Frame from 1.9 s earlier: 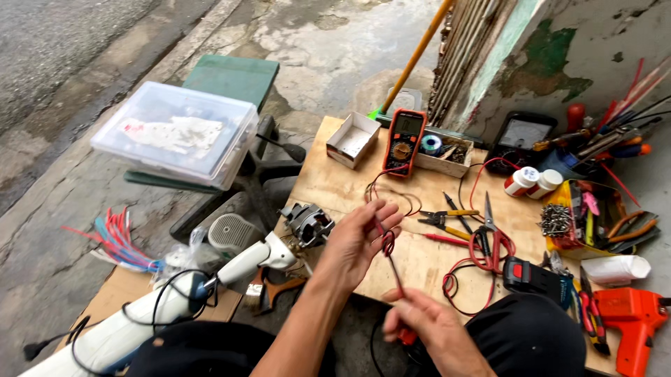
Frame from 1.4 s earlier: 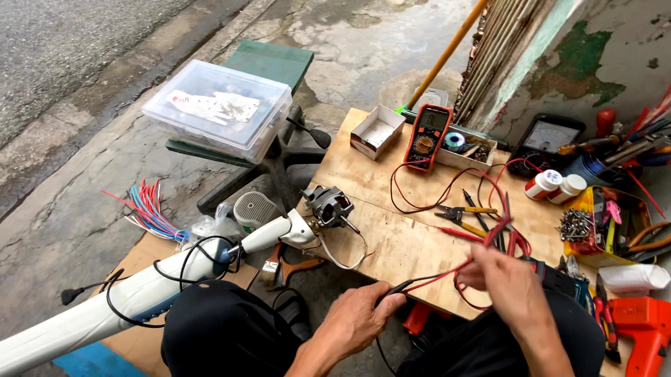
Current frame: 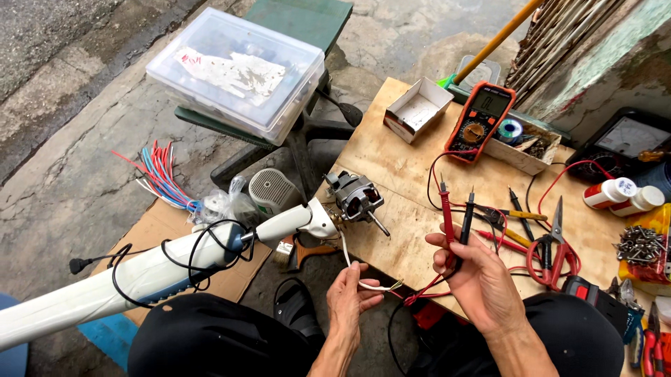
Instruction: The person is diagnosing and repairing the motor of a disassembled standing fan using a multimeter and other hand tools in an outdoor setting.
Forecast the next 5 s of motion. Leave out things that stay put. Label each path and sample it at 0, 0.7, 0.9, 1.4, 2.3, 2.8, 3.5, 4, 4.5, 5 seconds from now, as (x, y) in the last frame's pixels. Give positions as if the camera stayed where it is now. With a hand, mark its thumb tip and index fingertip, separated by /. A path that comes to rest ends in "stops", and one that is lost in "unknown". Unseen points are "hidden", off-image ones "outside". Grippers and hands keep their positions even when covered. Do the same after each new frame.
white and blue standing fan with exposed motor: (183, 261) (183, 261) (183, 261) (183, 261) (183, 261) (180, 260) (181, 261) (180, 271) (174, 269) (167, 275)
red and black multimeter probes: (457, 223) (475, 235) (473, 236) (467, 233) (454, 231) (450, 222) (445, 213) stops
left hand: (355, 263)/(368, 268) (352, 271)/(361, 256) (358, 272)/(362, 255) (365, 274)/(366, 263) (365, 274)/(368, 267) (312, 238)/(310, 242) (320, 226)/(319, 220) (322, 238)/(322, 230) (317, 235)/(312, 225) (314, 239)/(311, 227)
right hand: (452, 247)/(450, 232) (469, 236)/(456, 238) (467, 235)/(454, 239) (462, 237)/(448, 240) (443, 237)/(440, 237) (397, 178)/(402, 182) (357, 186)/(353, 197) (372, 205)/(373, 198) (361, 192)/(355, 201) (361, 194)/(356, 204)

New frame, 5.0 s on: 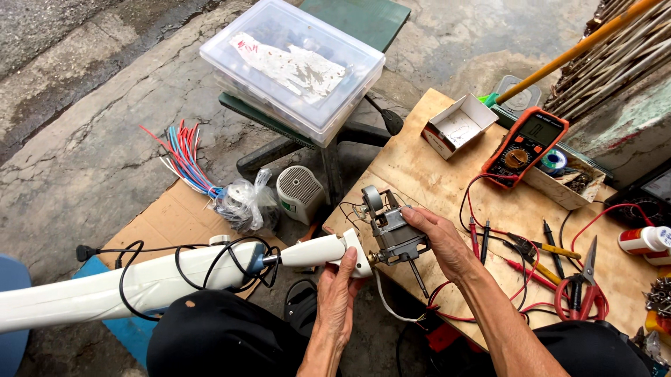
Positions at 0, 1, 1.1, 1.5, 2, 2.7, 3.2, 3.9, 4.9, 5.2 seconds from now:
white and blue standing fan with exposed motor: (203, 270) (204, 272) (203, 272) (205, 271) (204, 272) (189, 278) (175, 279) (178, 290) (188, 293) (194, 286)
left hand: (352, 251)/(344, 236) (352, 255)/(343, 239) (352, 255)/(343, 238) (350, 256)/(345, 241) (351, 257)/(346, 244) outside (32, 346)/(85, 285) (2, 350)/(58, 295) (77, 301)/(93, 310) (95, 285)/(102, 323)
right hand: (404, 211)/(396, 219) (405, 213)/(396, 221) (405, 214)/(396, 222) (405, 214)/(396, 223) (406, 215)/(396, 224) (404, 215)/(402, 217) (407, 210)/(406, 222) (429, 193)/(415, 215) (409, 201)/(407, 231) (405, 192)/(404, 240)

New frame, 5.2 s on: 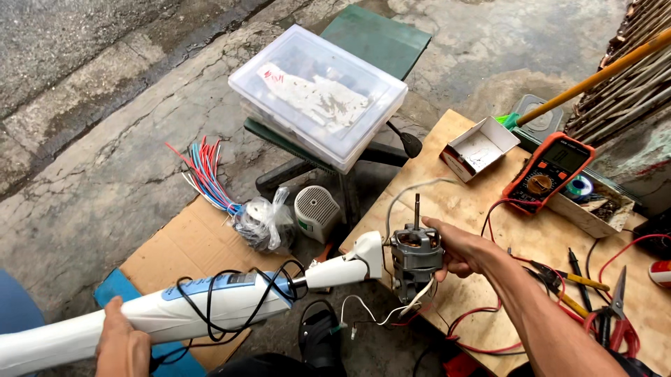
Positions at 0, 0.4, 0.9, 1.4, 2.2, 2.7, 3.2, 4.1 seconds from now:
white and blue standing fan with exposed motor: (215, 304) (226, 288) (227, 270) (233, 276) (251, 273) stops
bundle of thin motor lead wires: (404, 306) (404, 306) (404, 306) (409, 282) (417, 274) (422, 284) (424, 276) (445, 292)
left hand: (120, 298)/(125, 335) (148, 293)/(124, 349) (142, 254)/(114, 315) (146, 269)/(124, 298) (413, 295)/(403, 282) (411, 298)/(414, 309) (412, 292)/(412, 305) (449, 305)/(441, 298)
right hand: (426, 217)/(424, 266) (421, 215)/(432, 251) (434, 219)/(427, 261) (424, 282)/(419, 259) (426, 328)/(424, 310) (451, 294)/(444, 289) (440, 283)/(439, 283) (454, 316)/(455, 320)

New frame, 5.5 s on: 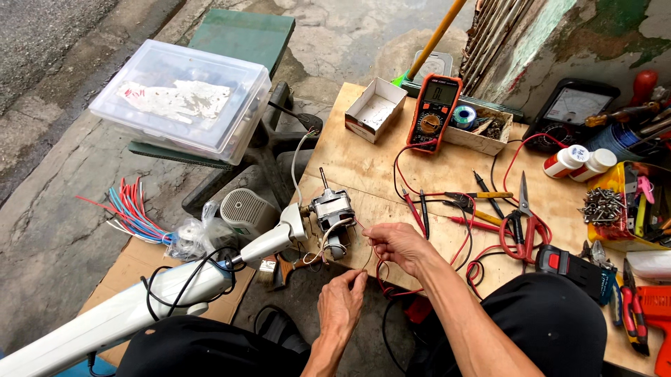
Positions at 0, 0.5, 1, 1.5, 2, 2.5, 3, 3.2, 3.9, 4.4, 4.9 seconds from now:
bundle of thin motor lead wires: (362, 243) (364, 250) (369, 237) (367, 235) (331, 233) (337, 241) (347, 246) (351, 247) (358, 252) stops
left hand: (364, 274)/(365, 273) (380, 288)/(386, 291) (353, 274)/(363, 274) (336, 269)/(343, 263) (322, 240)/(323, 240) (334, 246)/(347, 251) (349, 250)/(353, 253) (356, 254)/(356, 260) (361, 262)/(360, 254) (368, 262)/(368, 249) (366, 261)/(371, 252)
right hand: (363, 234)/(369, 235) (364, 258)/(370, 264) (374, 246)/(375, 250) (381, 247)/(377, 248) (380, 248)/(372, 223) (372, 239)/(366, 233) (371, 247)/(365, 245) (374, 243)/(372, 236) (364, 270)/(362, 266) (384, 261)/(378, 253) (369, 265)/(366, 259)

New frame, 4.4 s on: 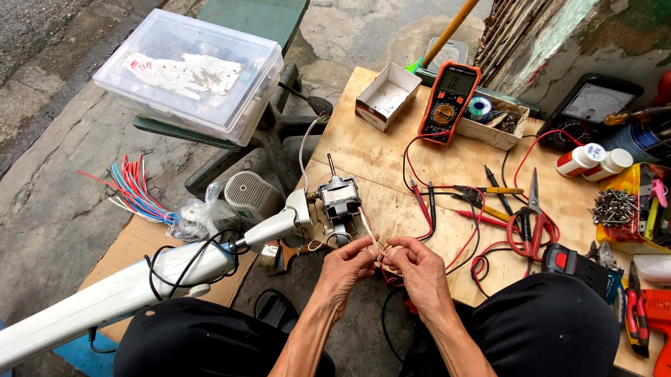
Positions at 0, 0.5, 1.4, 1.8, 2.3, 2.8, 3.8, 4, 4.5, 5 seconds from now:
left hand: (377, 250)/(377, 237) (376, 250)/(380, 241) (371, 252)/(376, 238) (382, 255)/(384, 249) (382, 253)/(386, 248) (386, 248)/(390, 247) (396, 245)/(394, 237) stops
right hand: (392, 251)/(387, 243) (378, 253)/(375, 247) (379, 254)/(376, 244) (393, 263)/(398, 240) (392, 264)/(389, 259) (391, 262)/(390, 255) (397, 263)/(402, 254) (397, 258)/(398, 251) (398, 258)/(397, 258) (399, 259)/(398, 249)

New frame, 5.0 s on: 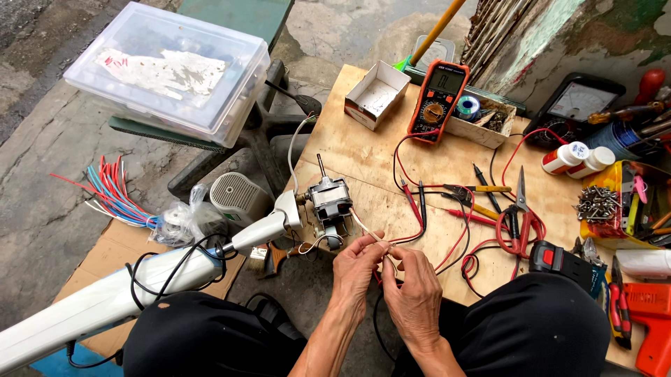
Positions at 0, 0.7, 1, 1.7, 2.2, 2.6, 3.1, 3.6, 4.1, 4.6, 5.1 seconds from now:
left hand: (386, 244)/(384, 235) (386, 246)/(383, 235) (386, 245)/(384, 235) (386, 245)/(383, 234) (385, 246)/(382, 235) (384, 247)/(383, 236) (382, 247)/(382, 236) (376, 249)/(377, 239) stops
right hand: (391, 260)/(390, 250) (398, 259)/(394, 263) (390, 260)/(392, 255) (390, 257)/(389, 256) (389, 261)/(388, 254) (390, 261)/(389, 256) (404, 258)/(401, 259) (399, 249)/(392, 247) (384, 254)/(379, 256) (385, 248)/(380, 250) (382, 254)/(385, 242)

